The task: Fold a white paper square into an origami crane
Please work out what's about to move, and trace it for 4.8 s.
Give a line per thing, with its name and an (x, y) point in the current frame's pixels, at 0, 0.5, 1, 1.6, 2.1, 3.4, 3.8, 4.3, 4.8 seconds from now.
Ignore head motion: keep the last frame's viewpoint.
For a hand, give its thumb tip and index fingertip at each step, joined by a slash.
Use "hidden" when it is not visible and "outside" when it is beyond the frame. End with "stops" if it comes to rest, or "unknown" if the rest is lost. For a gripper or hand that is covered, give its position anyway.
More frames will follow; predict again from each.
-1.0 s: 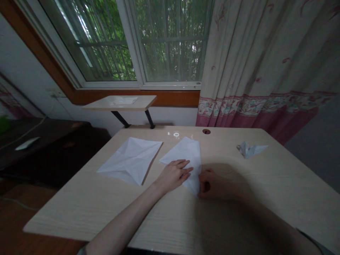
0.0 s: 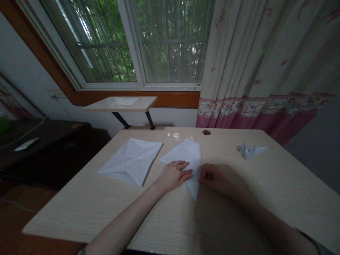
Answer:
white origami paper square: (188, 162) (188, 162) (189, 162) (190, 162) (190, 161) (191, 158) stops
left hand: (192, 176)/(193, 173) (194, 177)/(194, 171) (194, 177)/(195, 174) (191, 174)/(193, 171) (190, 172)/(191, 169) (188, 175)/(195, 166) (193, 183)/(199, 179) (194, 182)/(201, 177) (194, 178)/(199, 170)
right hand: (201, 180)/(204, 181) (207, 165)/(204, 164) (208, 169)/(198, 163) (212, 173)/(202, 167) (204, 170)/(204, 169) (206, 165)/(203, 163) (205, 166)/(202, 162) stops

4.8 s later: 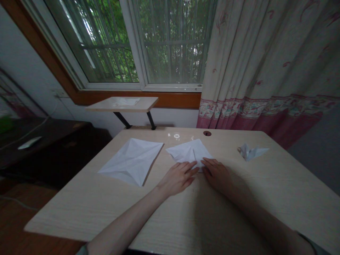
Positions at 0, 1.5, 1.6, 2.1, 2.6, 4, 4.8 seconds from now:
white origami paper square: (193, 157) (203, 165) stops
left hand: (195, 179)/(199, 170) (189, 175)/(195, 171) (190, 177)/(196, 173) (193, 182)/(198, 177) (191, 178)/(193, 179) (190, 170)/(190, 170) (192, 180)/(189, 175)
right hand: (207, 168)/(201, 162) (206, 174)/(203, 176) (206, 174)/(204, 176) (204, 167)/(205, 171) stops

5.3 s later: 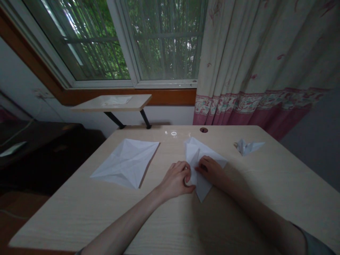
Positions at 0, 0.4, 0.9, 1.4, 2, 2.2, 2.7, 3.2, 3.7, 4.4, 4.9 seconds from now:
white origami paper square: (201, 165) (201, 165) (202, 165) (202, 165) (202, 165) (202, 165) (200, 164) (200, 164) (198, 165) (194, 163) (192, 160)
left hand: (193, 187)/(187, 181) (196, 196)/(186, 186) (199, 204)/(188, 189) (195, 180)/(191, 181) (192, 176)/(193, 177) (192, 176)/(193, 178) (193, 183)/(197, 181) (197, 191)/(200, 180) (197, 188)/(194, 183) (193, 176)/(191, 169) (188, 173)/(189, 163)
right hand: (199, 166)/(202, 170) (199, 166)/(201, 170) (198, 166)/(201, 170) (199, 166)/(201, 170) (199, 166)/(201, 171) (199, 166)/(200, 171) (204, 164)/(199, 161) (206, 161)/(203, 154) (214, 154)/(211, 152) (216, 155)/(211, 153) (215, 157)/(208, 155)

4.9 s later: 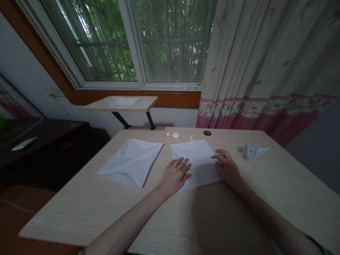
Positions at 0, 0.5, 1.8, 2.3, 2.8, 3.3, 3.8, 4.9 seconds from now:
white origami paper square: (194, 162) (193, 158) (193, 154) (196, 157) (195, 156) (193, 159) (193, 163) (192, 164)
left hand: (190, 175)/(192, 166) (178, 171)/(188, 164) (189, 167)/(190, 165) (189, 168)/(188, 164) (189, 168)/(188, 163) (192, 174)/(189, 166) (194, 178)/(194, 173) (195, 183)/(200, 175)
right hand: (218, 161)/(211, 159) (217, 164)/(209, 164) (212, 160)/(212, 163) (214, 156)/(213, 156) (210, 160)/(209, 152) (207, 166)/(202, 157) (205, 169)/(201, 157) (205, 167)/(206, 151)

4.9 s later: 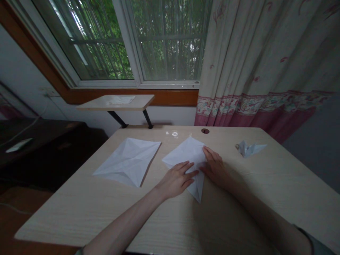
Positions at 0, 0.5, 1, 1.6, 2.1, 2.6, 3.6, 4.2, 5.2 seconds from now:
left hand: (194, 181)/(198, 173) (194, 182)/(198, 173) (192, 179)/(194, 170) (191, 178)/(194, 170) (190, 176)/(194, 170) stops
right hand: (203, 165)/(204, 149) (204, 164)/(203, 149) (206, 162)/(203, 156) (204, 163)/(204, 166) (205, 164)/(203, 166) (205, 164)/(204, 166) (203, 175)/(203, 178) (203, 170)/(202, 172) (202, 179)/(206, 182)

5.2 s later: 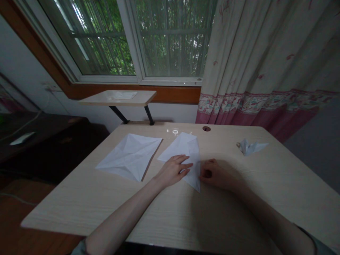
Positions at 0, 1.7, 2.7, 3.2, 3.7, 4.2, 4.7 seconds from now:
white origami paper square: (186, 156) (187, 157) (190, 161) (191, 161) (191, 158) (190, 154) (191, 151)
right hand: (203, 176)/(206, 179) (201, 180)/(205, 182) (205, 163)/(200, 156) (200, 172)/(197, 171) (204, 163)/(205, 166) (206, 160)/(207, 162) (208, 156)/(209, 161)

